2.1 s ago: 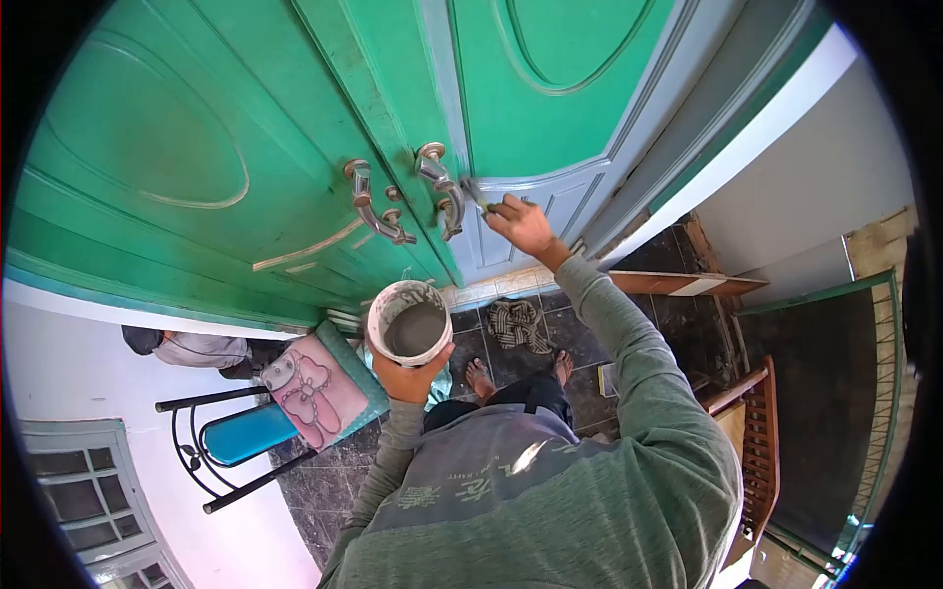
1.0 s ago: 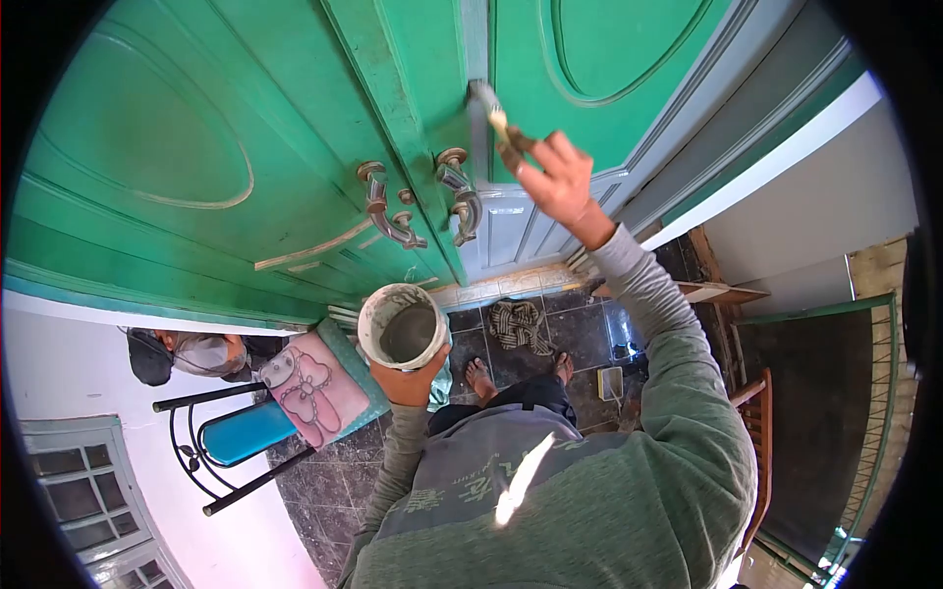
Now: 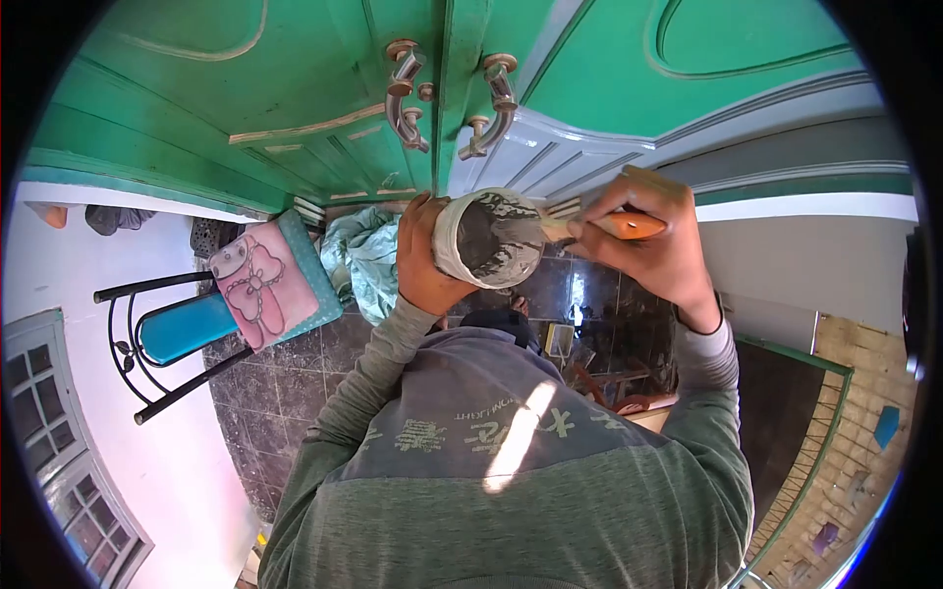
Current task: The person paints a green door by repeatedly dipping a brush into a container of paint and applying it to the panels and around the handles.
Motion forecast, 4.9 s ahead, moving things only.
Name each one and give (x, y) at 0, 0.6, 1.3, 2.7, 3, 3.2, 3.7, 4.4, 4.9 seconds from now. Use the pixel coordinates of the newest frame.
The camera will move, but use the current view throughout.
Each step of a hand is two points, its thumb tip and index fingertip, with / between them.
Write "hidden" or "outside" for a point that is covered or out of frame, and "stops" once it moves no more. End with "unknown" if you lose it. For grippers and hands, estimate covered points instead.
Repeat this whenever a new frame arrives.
white plastic paint container: (488, 239) (498, 212) (526, 192) (512, 242) (513, 244) (499, 239) (471, 242) stops
orange-handled paintbrush: (578, 228) (615, 229) (659, 215) outside hidden hidden (522, 153) (527, 126) (555, 82)
left hand: (497, 268)/(446, 203) (509, 249)/(457, 183) (531, 232)/(482, 170) (540, 266)/(484, 235) (528, 264)/(489, 235) (516, 259)/(478, 232) (488, 256)/(456, 241) stops
right hand: (579, 227)/(594, 218) (631, 226)/(641, 227) (669, 213)/(680, 222) (659, 11)/(662, 5) unknown

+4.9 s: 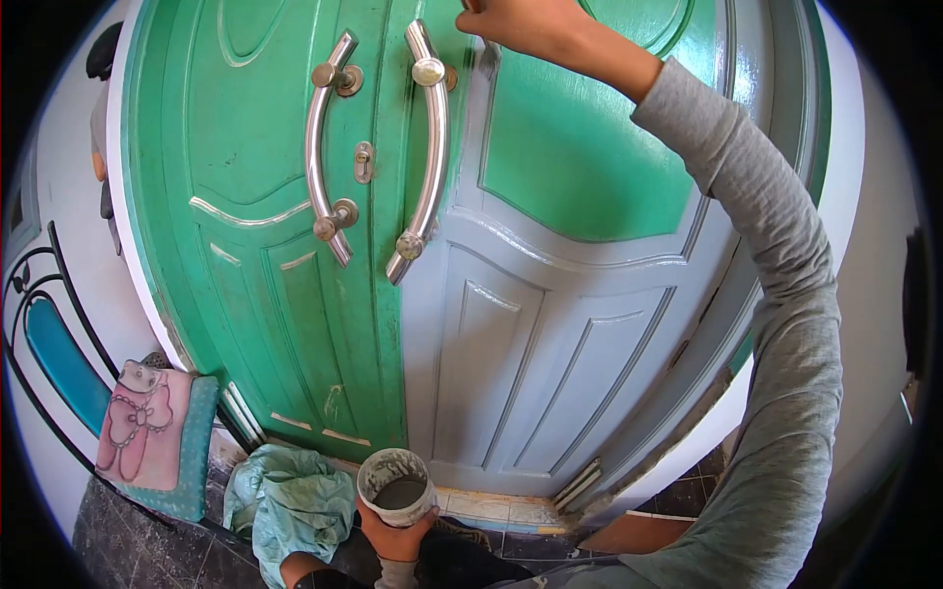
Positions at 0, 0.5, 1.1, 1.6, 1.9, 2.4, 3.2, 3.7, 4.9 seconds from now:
white plastic paint container: (396, 487) (393, 490) (400, 478) (375, 429) (339, 439) (156, 246) outside outside outside
orange-handled paintbrush: (477, 18) (463, 138) (470, 185) outside outside outside outside hidden outside
left hand: (435, 512)/(371, 478) (432, 513)/(368, 479) (435, 501)/(377, 469) (400, 474)/(354, 439) (375, 477)/(313, 424) (178, 288)/(147, 246) unknown
right hand: (465, 27)/(478, 19) (465, 154)/(467, 141) (477, 189)/(475, 175) outside outside outside unknown

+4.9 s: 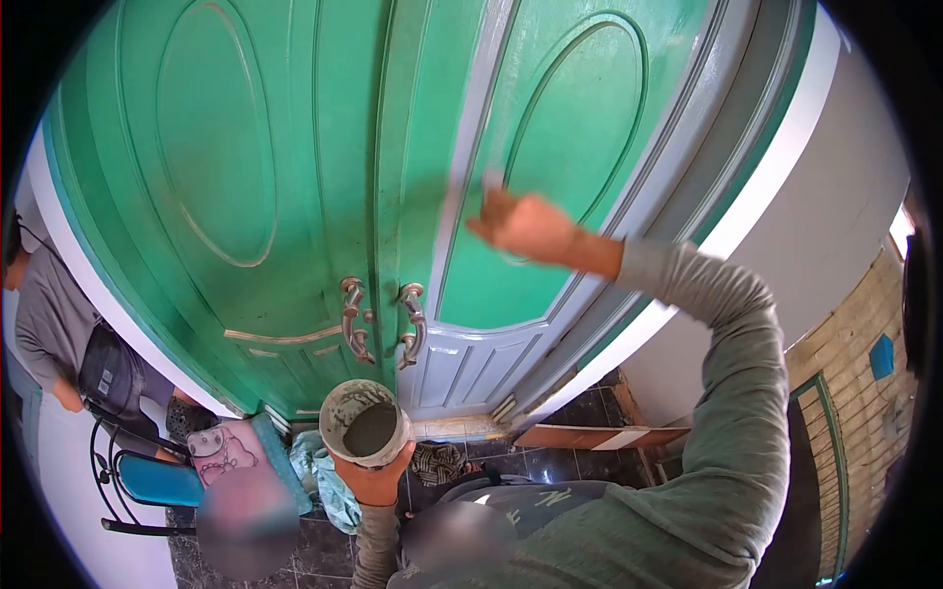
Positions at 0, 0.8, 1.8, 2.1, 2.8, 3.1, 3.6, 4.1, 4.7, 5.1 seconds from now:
white plastic paint container: (364, 424) (404, 409) (574, 418) (597, 408) (599, 406) (599, 416) (594, 414) (593, 418) (597, 412) (577, 411)
orange-handled paintbrush: (494, 197) (518, 193) (634, 394) (666, 382) (667, 386) (641, 412) (666, 390) (669, 401) stops
left hand: (409, 447)/(344, 418) (447, 438)/(375, 399) (592, 439)/(552, 397) (610, 430)/(579, 393) (608, 426)/(579, 396) (615, 434)/(585, 405) (608, 434)/(574, 408) (610, 436)/(581, 409) (616, 434)/(586, 399) (596, 430)/(563, 401)
right hand: (496, 226)/(484, 219) (523, 211)/(526, 200) (637, 398)/(641, 388) (672, 377)/(673, 376) (671, 385)/(675, 381) (640, 417)/(643, 410) (674, 383)/(677, 380) (675, 400)/(676, 397) (672, 399)/(666, 401) (669, 398)/(664, 398)

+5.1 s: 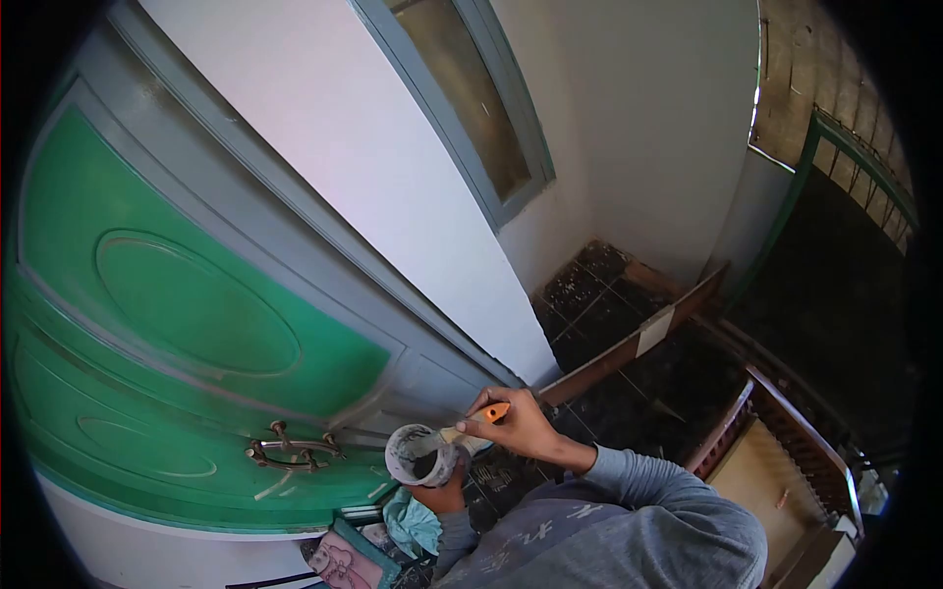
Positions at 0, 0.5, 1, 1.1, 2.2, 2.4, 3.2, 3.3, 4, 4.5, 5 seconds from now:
white plastic paint container: (421, 456) (412, 456) (387, 458) (372, 464) (322, 477) (313, 483) (308, 495) (310, 495) (308, 495) (303, 498) (300, 499)
orange-handled paintbrush: (461, 428) (449, 428) (401, 446) (375, 462) (340, 470) (375, 421) (407, 381) (386, 390) (363, 422) (387, 406) (398, 389)
left hand: (461, 460)/(401, 455) (452, 461)/(400, 453) (419, 467)/(373, 454) (403, 473)/(360, 460) (345, 490)/(316, 469) (337, 495)/(308, 473) (330, 505)/(302, 484) (332, 505)/(303, 484) (329, 505)/(302, 484) (325, 507)/(298, 487) (321, 507)/(294, 490)
right hand: (461, 428)/(473, 420) (446, 435)/(458, 419) (398, 454)/(406, 442) (380, 462)/(388, 450) (345, 469)/(350, 468) (381, 424)/(384, 424) (405, 388)/(405, 389) (389, 402)/(390, 405) (364, 429)/(366, 427) (386, 410)/(388, 410) (397, 395)/(399, 394)

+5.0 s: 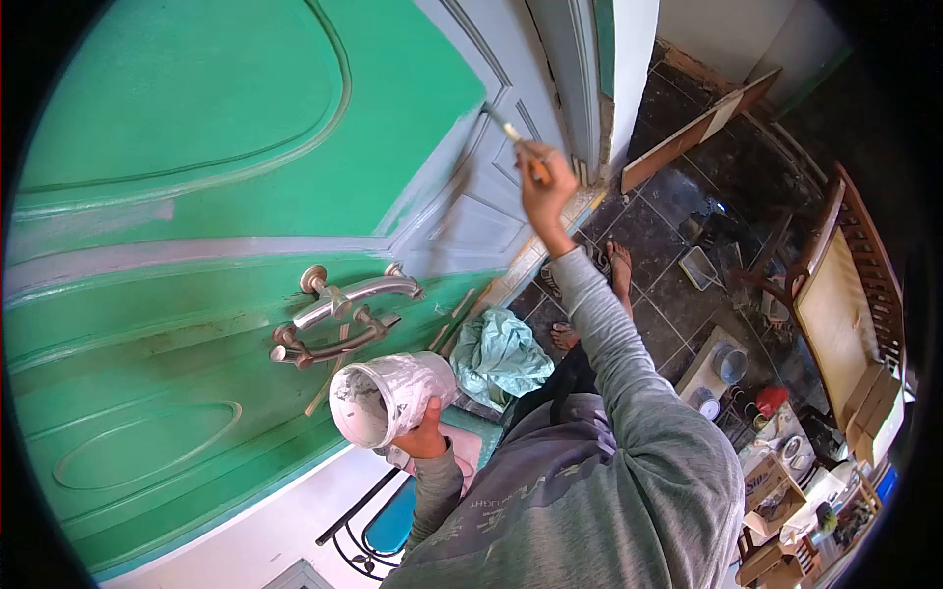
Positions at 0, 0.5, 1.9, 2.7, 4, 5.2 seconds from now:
white plastic paint container: (390, 398) (383, 401) (486, 359) (516, 305) (520, 235) (408, 270)
orange-handled paintbrush: (517, 143) (520, 133) (466, 422) (591, 294) (637, 162) (508, 124)
left hand: (433, 397)/(372, 386) (427, 398)/(365, 388) (523, 383)/(443, 338) (560, 332)/(467, 309) (583, 242)/(482, 251) (477, 273)/(376, 281)
right hand: (515, 154)/(520, 150) (519, 141)/(525, 136) (483, 433)/(482, 422) (601, 280)/(602, 255) (668, 153)/(652, 144) (543, 117)/(535, 119)

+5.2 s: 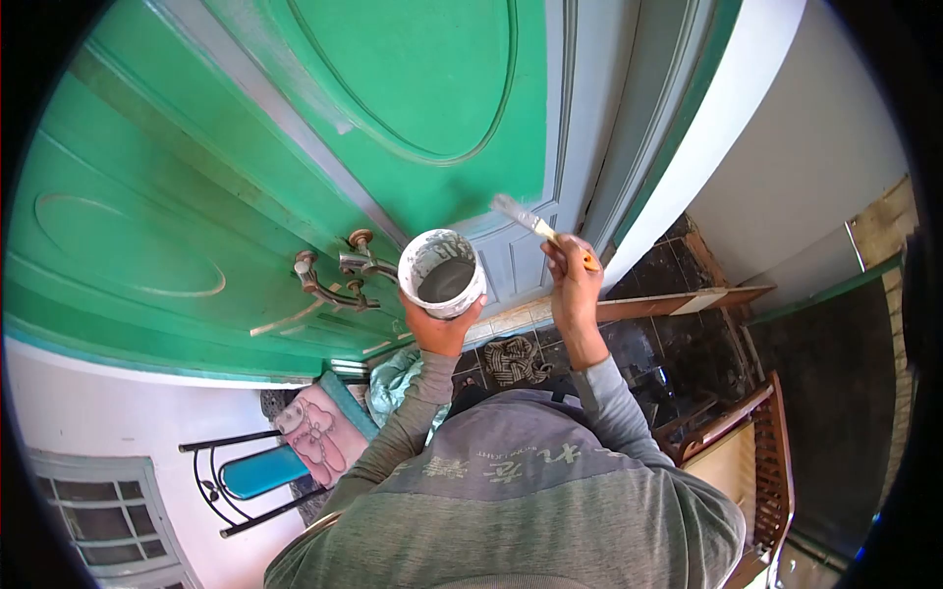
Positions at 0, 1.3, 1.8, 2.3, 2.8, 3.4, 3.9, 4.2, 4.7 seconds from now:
white plastic paint container: (442, 272) (367, 305) (357, 307) (350, 312) (346, 318) (344, 324) (426, 333) (449, 338) (467, 320)
orange-handled paintbrush: (547, 231) (473, 212) (509, 204) (546, 207) (552, 209) (522, 217) (464, 326) (451, 341) (522, 298)
left hand: (480, 299)/(419, 266) (404, 330)/(352, 286) (394, 328)/(338, 284) (384, 336)/(333, 292) (384, 342)/(336, 296) (380, 345)/(333, 304) (442, 360)/(412, 309) (473, 360)/(432, 306) (484, 346)/(442, 298)
right hand: (567, 239)/(562, 237) (470, 232)/(474, 230) (503, 224)/(507, 220) (540, 220)/(545, 217) (539, 222)/(542, 223) (515, 235)/(520, 233) (473, 331)/(477, 321) (454, 348)/(458, 337) (533, 291)/(538, 284)

